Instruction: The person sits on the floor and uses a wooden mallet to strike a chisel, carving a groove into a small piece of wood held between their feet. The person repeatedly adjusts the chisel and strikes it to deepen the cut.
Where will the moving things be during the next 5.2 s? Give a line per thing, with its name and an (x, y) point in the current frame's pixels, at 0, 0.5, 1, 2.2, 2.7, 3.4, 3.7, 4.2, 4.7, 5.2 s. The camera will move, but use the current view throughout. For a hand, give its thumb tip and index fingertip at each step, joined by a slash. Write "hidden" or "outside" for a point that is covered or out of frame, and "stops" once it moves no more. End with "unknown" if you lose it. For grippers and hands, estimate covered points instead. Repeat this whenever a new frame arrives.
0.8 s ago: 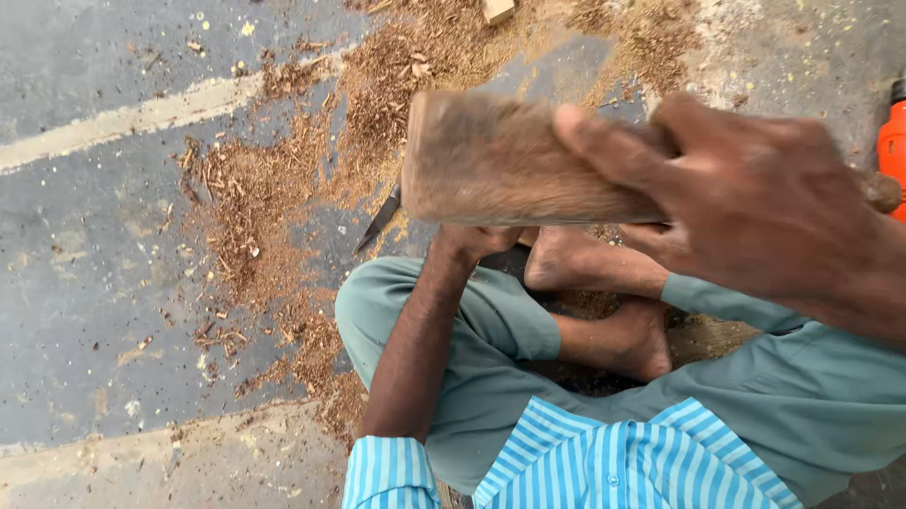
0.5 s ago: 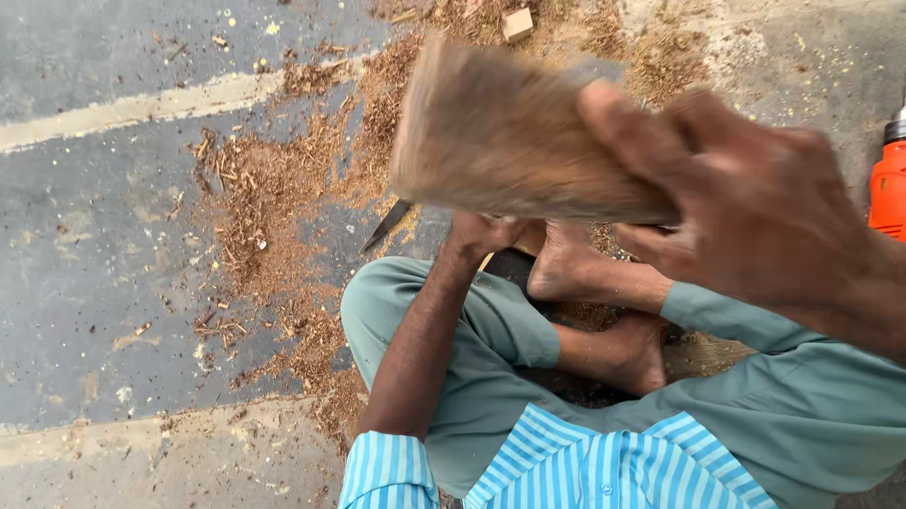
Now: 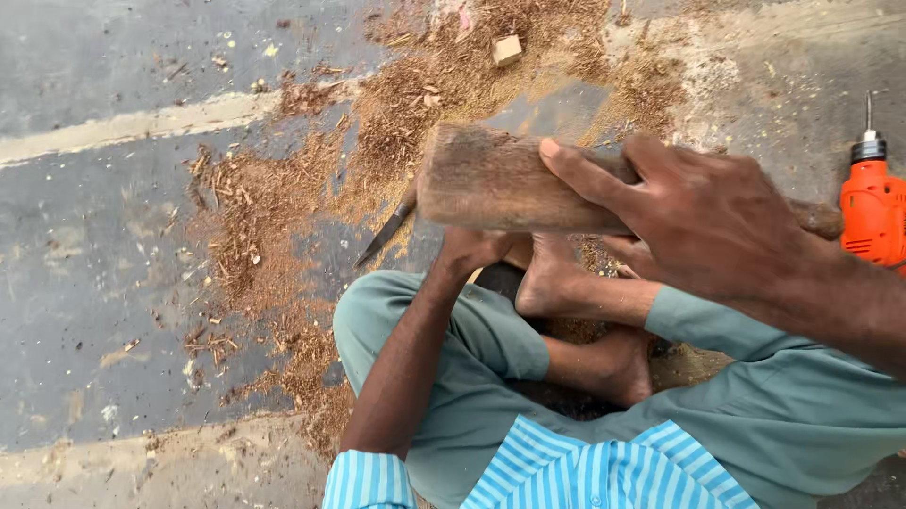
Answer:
wooden mallet: (545, 184) (667, 195) (657, 266) (662, 263) (718, 213) (603, 187) (605, 176) (607, 175) (699, 111) (591, 163)
wooden-handled chisel: hidden (505, 218) (476, 207) (489, 219) (513, 208) (503, 209) (506, 209) (513, 209) (543, 208) (512, 207)
left hand: (522, 228)/(513, 195) (544, 209)/(529, 188) (529, 212)/(507, 213) (531, 208)/(517, 209) (549, 211)/(536, 204) (549, 221)/(539, 181) (548, 223)/(538, 174) (559, 220)/(548, 180) (576, 227)/(562, 195) (553, 211)/(552, 182)
right hand: (605, 260)/(563, 171) (648, 252)/(686, 151) (639, 315)/(658, 250) (638, 310)/(660, 250) (681, 298)/(707, 243) (673, 251)/(655, 146) (676, 245)/(663, 133) (657, 244)/(648, 128) (653, 242)/(652, 121) (670, 235)/(639, 119)

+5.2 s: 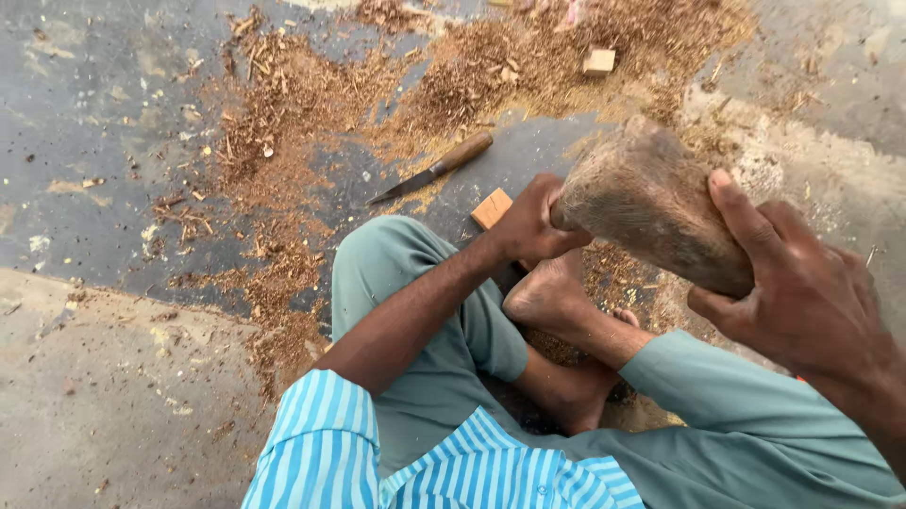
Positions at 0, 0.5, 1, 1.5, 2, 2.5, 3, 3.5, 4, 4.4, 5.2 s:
wooden mallet: (658, 205) (727, 225) (766, 257) (753, 267) (760, 253) (753, 261) (752, 267) (739, 223) (660, 191) (728, 211) (755, 159)
wooden-handled chisel: (558, 213) (542, 181) (537, 208) (498, 203) (566, 160) (507, 184) (498, 187) (510, 159) (530, 210) (561, 208) (560, 205)
left hand: (596, 234)/(606, 207) (581, 203)/(568, 189) (568, 228)/(556, 215) (546, 223)/(525, 214) (593, 187)/(581, 178) (551, 208)/(537, 197) (543, 212)/(527, 203) (555, 184)/(535, 172) (580, 224)/(582, 192) (588, 235)/(584, 211) (581, 235)/(579, 218)
right hand: (700, 301)/(726, 184) (697, 302)/(776, 194) (706, 345)/(762, 283) (696, 346)/(763, 287) (672, 341)/(737, 276) (666, 340)/(730, 271) (681, 355)/(749, 285) (668, 308)/(729, 208) (701, 281)/(715, 168) (692, 300)/(706, 180) (719, 262)/(858, 153)

